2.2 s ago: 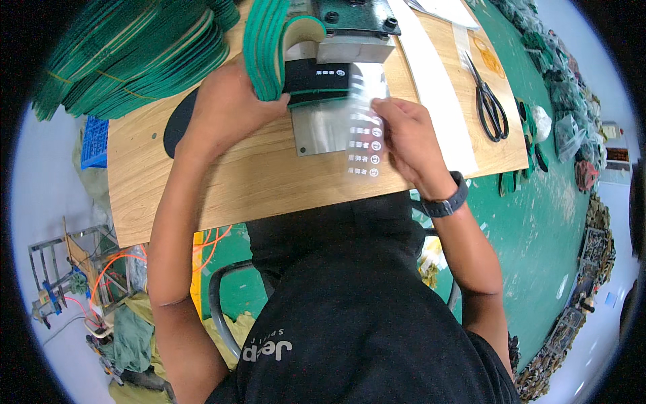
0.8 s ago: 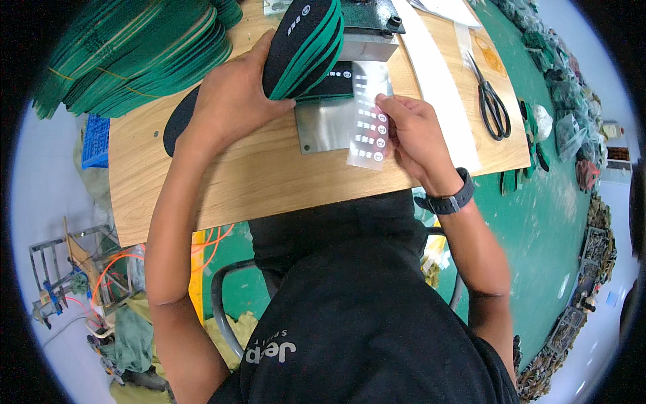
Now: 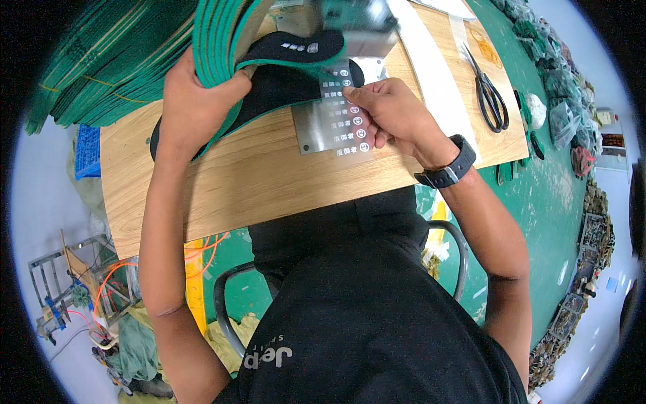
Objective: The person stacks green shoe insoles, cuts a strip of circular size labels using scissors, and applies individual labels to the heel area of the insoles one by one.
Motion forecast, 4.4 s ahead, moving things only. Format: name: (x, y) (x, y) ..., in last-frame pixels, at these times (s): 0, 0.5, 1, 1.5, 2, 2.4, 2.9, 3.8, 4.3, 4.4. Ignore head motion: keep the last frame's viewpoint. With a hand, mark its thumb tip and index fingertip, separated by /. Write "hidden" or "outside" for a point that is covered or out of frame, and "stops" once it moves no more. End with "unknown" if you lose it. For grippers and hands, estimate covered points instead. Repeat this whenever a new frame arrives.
stack of green and black insoles: (250, 89) (264, 82) (249, 80) (239, 85) (242, 88) (241, 86) (245, 85) (216, 121) (209, 168) (211, 158)
clear strip of white labels: (345, 111) (337, 114) (356, 102) (340, 101) (338, 113) (336, 104) (333, 112) (382, 111) (365, 110) (365, 110)
left hand: (246, 71)/(235, 52) (271, 100)/(252, 28) (255, 84)/(243, 35) (233, 70)/(224, 53) (238, 71)/(224, 54) (233, 70)/(222, 55) (239, 73)/(225, 46) (206, 146)/(179, 111) (178, 241)/(136, 193) (177, 235)/(135, 194)
right hand: (345, 88)/(352, 117) (347, 94)/(351, 120) (370, 84)/(372, 110) (345, 90)/(352, 117) (343, 91)/(354, 119) (349, 91)/(354, 118) (345, 96)/(351, 120) (420, 134)/(420, 128) (230, 195)/(209, 151) (222, 203)/(207, 153)

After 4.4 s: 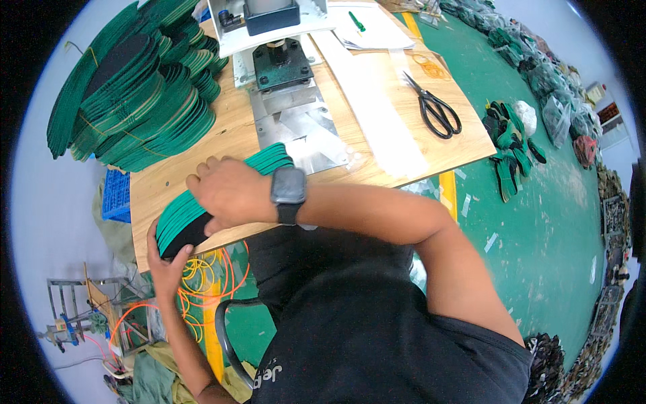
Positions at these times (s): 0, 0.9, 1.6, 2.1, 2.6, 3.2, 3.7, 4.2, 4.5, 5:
stack of green and black insoles: (212, 197) (458, 104) (465, 106) stops
clear strip of white labels: (325, 146) (325, 146) (325, 146) (325, 146) (325, 146) (325, 146) (325, 146) (325, 146) (325, 146) (312, 180)
clear strip of white labels: (399, 63) (399, 63) (398, 58) (424, 112) (350, 140) (352, 148) (365, 159) (302, 227) (284, 251) (319, 252)
black scissors: (434, 107) (434, 107) (448, 119) (438, 125) (424, 193) (402, 197) (404, 199) (392, 194) (343, 161) (332, 213)
left hand: (186, 251)/(158, 218) (386, 51)/(379, 53) (412, 48)/(407, 46) (394, 148)/(391, 149) (348, 136)/(356, 144) (356, 145)/(358, 150) (376, 156)/(373, 165) (304, 219)/(311, 222) (281, 243)/(287, 230) (314, 236)/(323, 240)
right hand: (216, 223)/(205, 188) (464, 93)/(477, 87) (453, 128)/(457, 114) (423, 112)/(425, 105) (422, 236)/(409, 173) (420, 240)/(388, 185) (426, 242)/(393, 190) (383, 215)/(398, 167) (353, 184)/(360, 151) (350, 228)/(342, 196)

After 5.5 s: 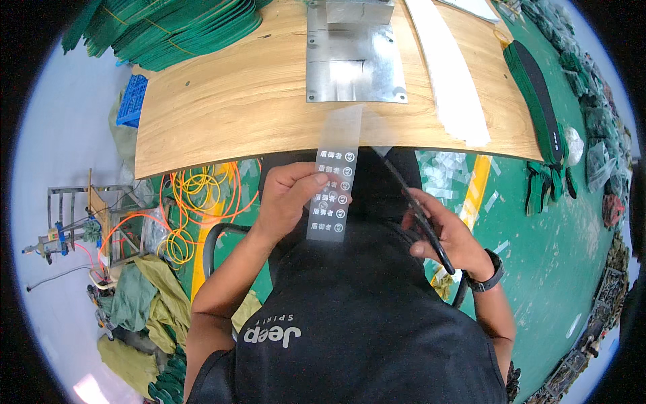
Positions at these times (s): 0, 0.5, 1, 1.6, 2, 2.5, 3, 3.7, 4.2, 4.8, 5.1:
stack of green and black insoles: hidden hidden hidden hidden hidden hidden hidden hidden (196, 138) (314, 111) (277, 111)
clear strip of white labels: (333, 182) (329, 190) (331, 194) (336, 153) (399, 109) (483, 60) (466, 52) stops
clear strip of white labels: (323, 204) (315, 212) (318, 211) (333, 123) (396, 97) (483, 46) (453, 29) stops
black scissors: (419, 214) (388, 222) (388, 223) (501, 101) (501, 91) stops
yellow rubber band: hidden hidden hidden hidden hidden hidden hidden hidden (200, 180) (581, 208) (359, 69)
left hand: (322, 176)/(339, 177) (322, 185)/(328, 195) (336, 192)/(335, 200) (333, 120)/(346, 110) (401, 108)/(403, 85) (374, 84)/(362, 44) unknown
right hand: (407, 254)/(407, 193) (383, 260)/(367, 202) (381, 256)/(366, 210) (496, 102)/(512, 96) (409, 129)/(411, 115) (484, 60)/(479, 62) (498, 40)/(511, 26) (308, 100)/(309, 35) (235, 202)/(240, 181) unknown

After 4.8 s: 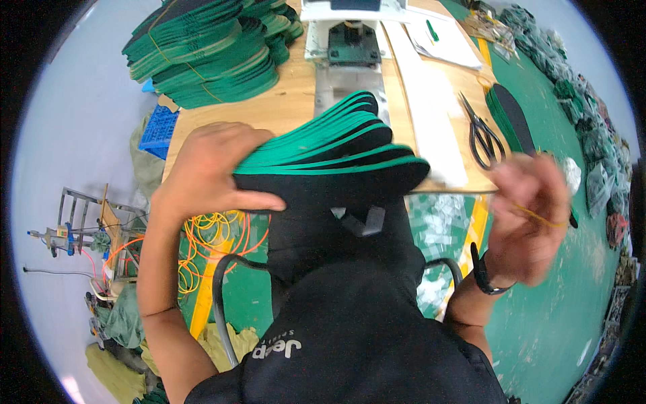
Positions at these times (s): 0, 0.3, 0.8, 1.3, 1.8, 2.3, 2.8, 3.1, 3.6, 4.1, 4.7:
stack of green and black insoles: (318, 162) (289, 158) (293, 152) (301, 151) (304, 152) (308, 144) (302, 146) (304, 146) (306, 132) (301, 111) (301, 105)
yellow rubber band: (535, 216) (356, 126) (389, 132) (397, 141) (403, 140) (410, 140) (421, 155) (423, 155) (410, 133) (395, 97) (413, 106)
left hand: (275, 207)/(267, 136) (255, 179)/(259, 124) (258, 162)/(241, 118) (252, 167)/(236, 123) (237, 145)/(235, 124) (225, 127)/(239, 116) (252, 172)/(240, 119) (253, 176)/(240, 121) (253, 159)/(234, 103) (253, 133)/(227, 99) (239, 127)/(213, 104)
right hand: (505, 267)/(553, 132) (336, 176)/(331, 139) (348, 165)/(346, 120) (353, 168)/(363, 108) (362, 140)/(368, 118) (379, 131)/(384, 110) (372, 169)/(380, 121) (374, 171)/(383, 121) (371, 153)/(381, 114) (357, 117)/(369, 94) (379, 115)/(389, 95)

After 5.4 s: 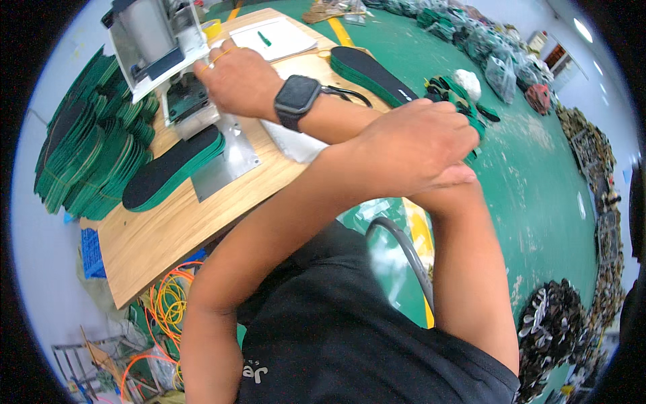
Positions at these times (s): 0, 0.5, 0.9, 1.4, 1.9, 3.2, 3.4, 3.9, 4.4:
clear strip of white labels: (299, 93) (299, 93) (289, 89) (239, 199) (220, 176) (212, 160) (209, 155) stops
yellow rubber band: (224, 53) (230, 89) (237, 122) (248, 164) (239, 157) (228, 142) stops
left hand: (469, 178)/(459, 154) (269, 191)/(261, 198) (245, 193)/(244, 200) (212, 183)/(214, 182) (180, 165)/(167, 142) (187, 171)/(173, 148) (181, 172)/(172, 158) (154, 174)/(158, 169) (156, 171)/(159, 166)
right hand: (215, 85)/(209, 70) (313, 72)/(321, 69) (292, 85)/(299, 82) (226, 194)/(232, 190) (220, 167)/(222, 181) (215, 148)/(217, 163) (215, 149)/(218, 163) (214, 155)/(218, 169) (213, 150)/(216, 164)

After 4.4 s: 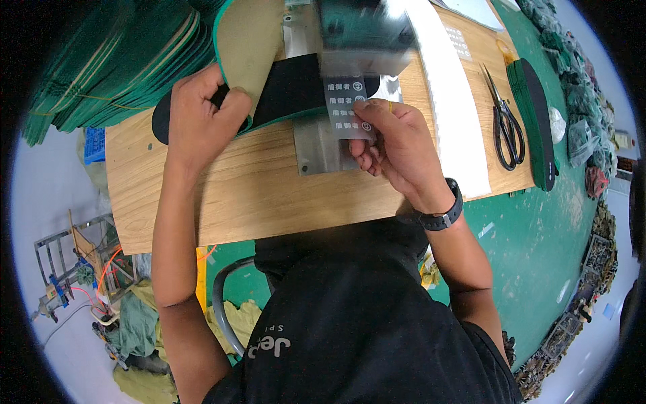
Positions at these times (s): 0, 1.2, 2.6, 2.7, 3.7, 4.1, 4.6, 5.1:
clear strip of white labels: (349, 108) (347, 105) (347, 102) (348, 102) (343, 99) (345, 96) (341, 91) (341, 85)
yellow rubber band: (391, 107) (393, 110) (399, 112) (397, 112) (396, 104) (397, 101) (399, 96) (396, 90)
left hand: (237, 88)/(246, 78) (223, 74)/(232, 59) (290, 107)/(277, 58) (290, 107)/(278, 58) (237, 81)/(239, 74) (289, 115)/(277, 57) (222, 75)/(225, 66) (234, 78)/(238, 71)
right hand: (361, 102)/(356, 125) (360, 102)/(361, 129) (365, 103)/(361, 127) (365, 105)/(361, 126) (363, 100)/(361, 123) (364, 96)/(361, 116) (364, 99)/(364, 121) (357, 86)/(360, 109)

